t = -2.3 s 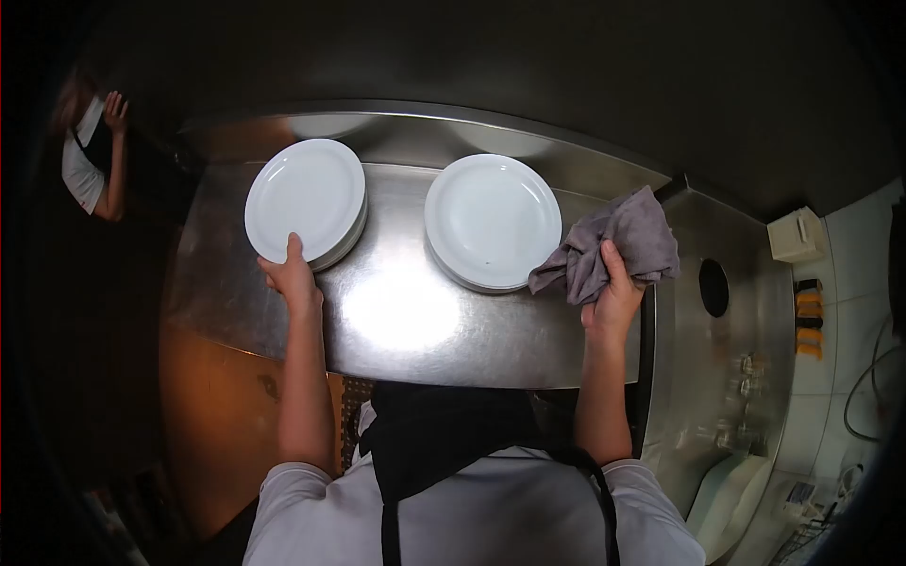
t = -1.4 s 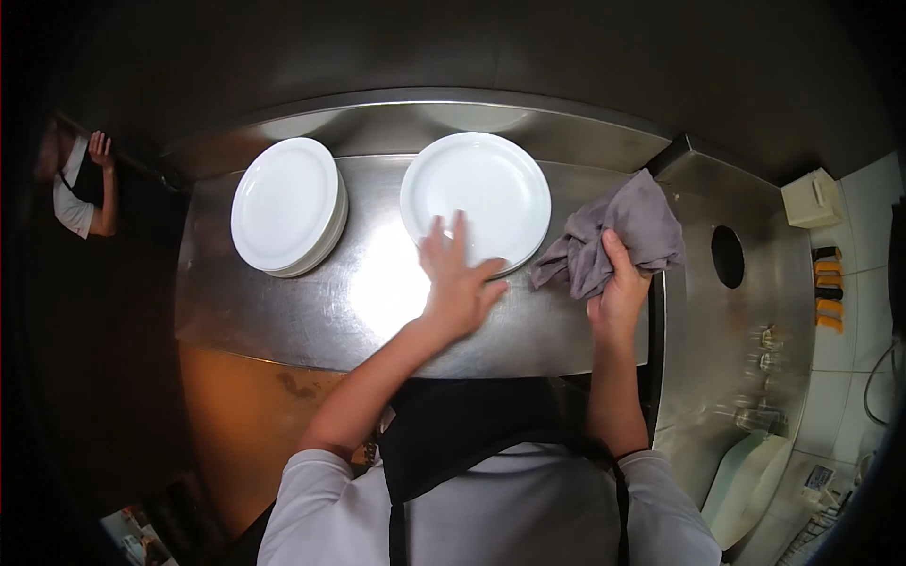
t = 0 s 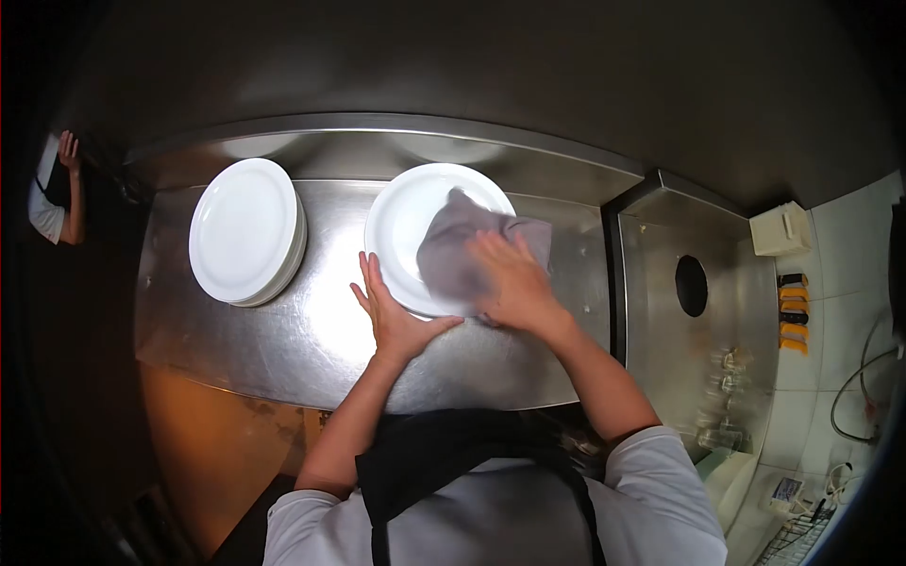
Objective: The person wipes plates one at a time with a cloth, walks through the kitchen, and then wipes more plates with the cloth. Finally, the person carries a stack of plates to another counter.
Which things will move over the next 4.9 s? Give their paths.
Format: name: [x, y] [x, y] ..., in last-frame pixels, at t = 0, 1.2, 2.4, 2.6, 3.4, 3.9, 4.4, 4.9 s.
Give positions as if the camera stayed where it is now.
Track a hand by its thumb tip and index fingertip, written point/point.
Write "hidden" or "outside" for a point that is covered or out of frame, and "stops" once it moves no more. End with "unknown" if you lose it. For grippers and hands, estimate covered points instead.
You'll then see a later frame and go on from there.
gray-purple cloth: [471, 248] [439, 199] [456, 265] [439, 203] [408, 249] [414, 225] [493, 217] [535, 215]
left hand: [459, 318]/[366, 257] [460, 316]/[359, 262] [457, 318]/[363, 258] [460, 320]/[363, 260] [457, 324]/[383, 258] [461, 321]/[371, 261] [389, 225]/[357, 206] [387, 205]/[368, 199]
right hand: [470, 297]/[470, 239] [415, 234]/[441, 174] [469, 305]/[455, 253] [429, 248]/[433, 192] [402, 302]/[400, 246] [400, 274]/[407, 221] [486, 251]/[512, 206] [522, 240]/[552, 206]

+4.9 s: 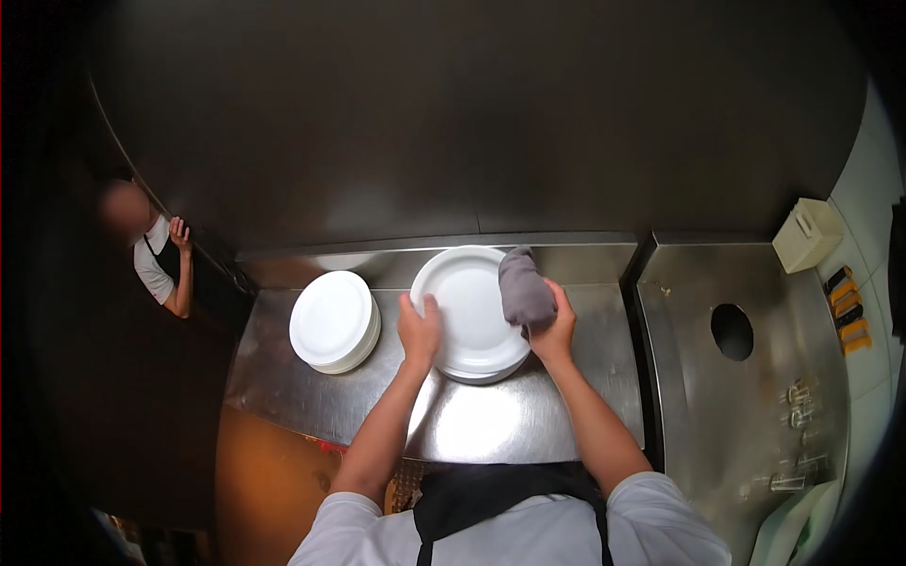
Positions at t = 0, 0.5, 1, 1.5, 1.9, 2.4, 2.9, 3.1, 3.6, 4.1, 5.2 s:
gray-purple cloth: [525, 289] [479, 345] [462, 378] [531, 293] [577, 289] [545, 308] [535, 297] [498, 299] [477, 359] [442, 313] [453, 314]
round white plate: [474, 310] [430, 351] [411, 354] [445, 288] [377, 347] [321, 345] [329, 316] stops
round white plate: hidden [461, 326] [461, 326] [461, 326] [461, 326] [461, 326] [461, 326] [464, 327] [470, 320] [470, 322] [483, 316]
left hand: [426, 293]/[417, 293] [449, 317]/[474, 328] [399, 304]/[417, 318] [404, 344]/[383, 313] [337, 376]/[328, 358] [307, 370]/[293, 363] [341, 350]/[296, 354] [480, 389]/[420, 347] [486, 380]/[433, 343] [490, 380]/[422, 341] [351, 497]/[358, 499]
right hand: [520, 309]/[536, 280] [454, 372]/[448, 361] [434, 425]/[436, 389] [494, 305]/[507, 289] [563, 288]/[559, 283] [530, 311]/[528, 302] [520, 306]/[537, 292] [484, 322]/[504, 281] [485, 392]/[476, 356] [441, 348]/[436, 307] [455, 337]/[475, 300]

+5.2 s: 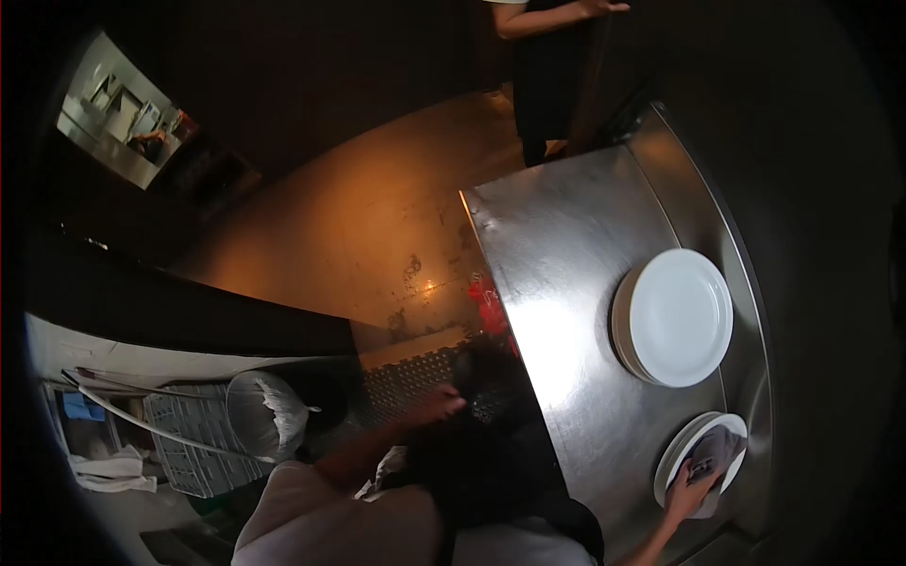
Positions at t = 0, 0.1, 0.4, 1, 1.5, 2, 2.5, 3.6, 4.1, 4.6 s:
gray-purple cloth: [712, 457] [711, 454] [697, 475] stops
left hand: [456, 405]/[453, 401] [402, 401]/[396, 394] [365, 367]/[355, 362] [314, 281]/[310, 288] [290, 203]/[291, 214] [298, 177]/[298, 182] [287, 97]/[286, 98] [328, 100]/[331, 100] [306, 127]/[309, 125] [270, 152]/[273, 150]
right hand: [689, 464]/[723, 466] [694, 467]/[729, 466] [634, 388]/[699, 371] [426, 256]/[439, 264] [392, 113]/[397, 117] [388, 115]/[397, 118] [355, 125]/[366, 133] [280, 174]/[281, 180] [252, 202]/[255, 208] [132, 135]/[139, 123]

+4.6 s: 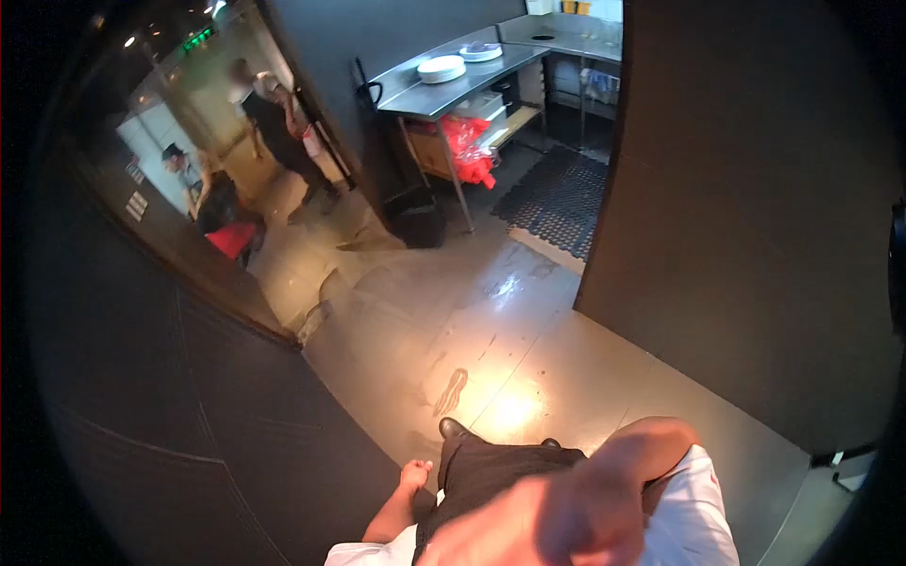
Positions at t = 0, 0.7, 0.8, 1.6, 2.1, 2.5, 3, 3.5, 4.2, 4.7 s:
left hand: [430, 463]/[425, 468] [443, 494]/[437, 500] [446, 489]/[442, 494] [451, 474]/[440, 476] [452, 481]/[443, 483] [453, 471]/[444, 471] [451, 485]/[441, 485] [452, 479]/[443, 480] [452, 481]/[443, 483] [456, 474]/[447, 474]
right hand: outside [434, 414]/[435, 425] [478, 382]/[477, 374] [611, 452]/[616, 451] [606, 440]/[610, 439] [610, 457]/[612, 458] [605, 446]/[608, 446] stops

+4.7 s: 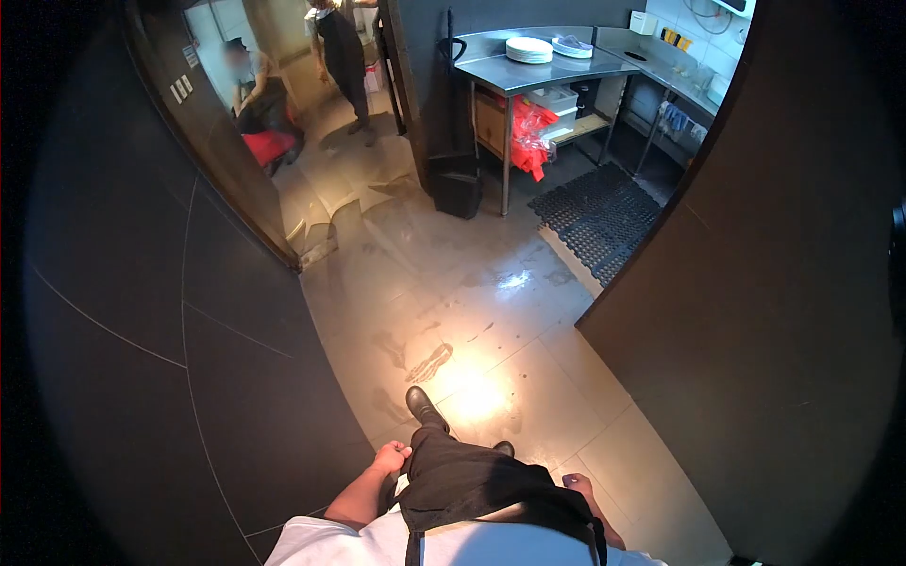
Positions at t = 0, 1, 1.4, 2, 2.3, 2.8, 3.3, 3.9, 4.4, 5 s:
left hand: [412, 449]/[402, 446] [406, 442]/[401, 445] [398, 428]/[392, 428] [397, 329]/[392, 327] [426, 294]/[420, 298] [470, 218]/[465, 223] [524, 185]/[518, 192] [553, 163]/[557, 166] [595, 140]/[594, 147] [576, 49]/[572, 53]
right hand: [562, 477]/[564, 478] [558, 472]/[557, 474] [546, 441]/[548, 442] [518, 401]/[515, 401] [545, 373]/[548, 383] [583, 222]/[586, 228] [622, 208]/[626, 213] [573, 48]/[572, 40] [586, 51]/[575, 46] [580, 49]/[572, 45]

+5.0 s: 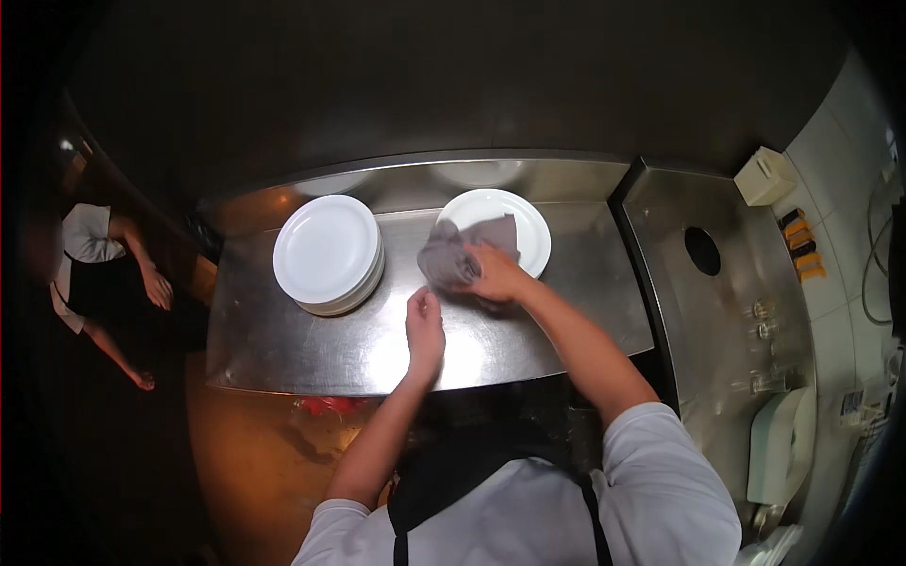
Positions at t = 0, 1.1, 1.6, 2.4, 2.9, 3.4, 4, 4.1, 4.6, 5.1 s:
gray-purple cloth: [464, 256] [553, 226] [579, 198] [550, 172] [529, 199] [565, 252] [595, 242] [528, 323] [562, 294] [612, 199]
round white plate: [491, 242] [501, 228] [523, 210] [508, 272] [484, 290] [467, 311] [465, 315] [417, 287] [455, 229] [511, 167]
left hand: [431, 295]/[431, 289] [448, 216]/[431, 207] [487, 176]/[464, 181] [538, 190]/[552, 218] [530, 191]/[545, 223] [483, 224]/[508, 254] [475, 222]/[495, 254] [471, 224]/[492, 256] [430, 169]/[432, 200] [537, 221]/[502, 195]
right hand: [456, 289]/[466, 247] [554, 263]/[550, 225] [579, 224]/[593, 195] [518, 243]/[505, 198] [491, 281]/[470, 257] [529, 324]/[524, 210] [563, 285]/[557, 187] [501, 335]/[484, 267] [521, 327]/[513, 262] [581, 196]/[572, 188]

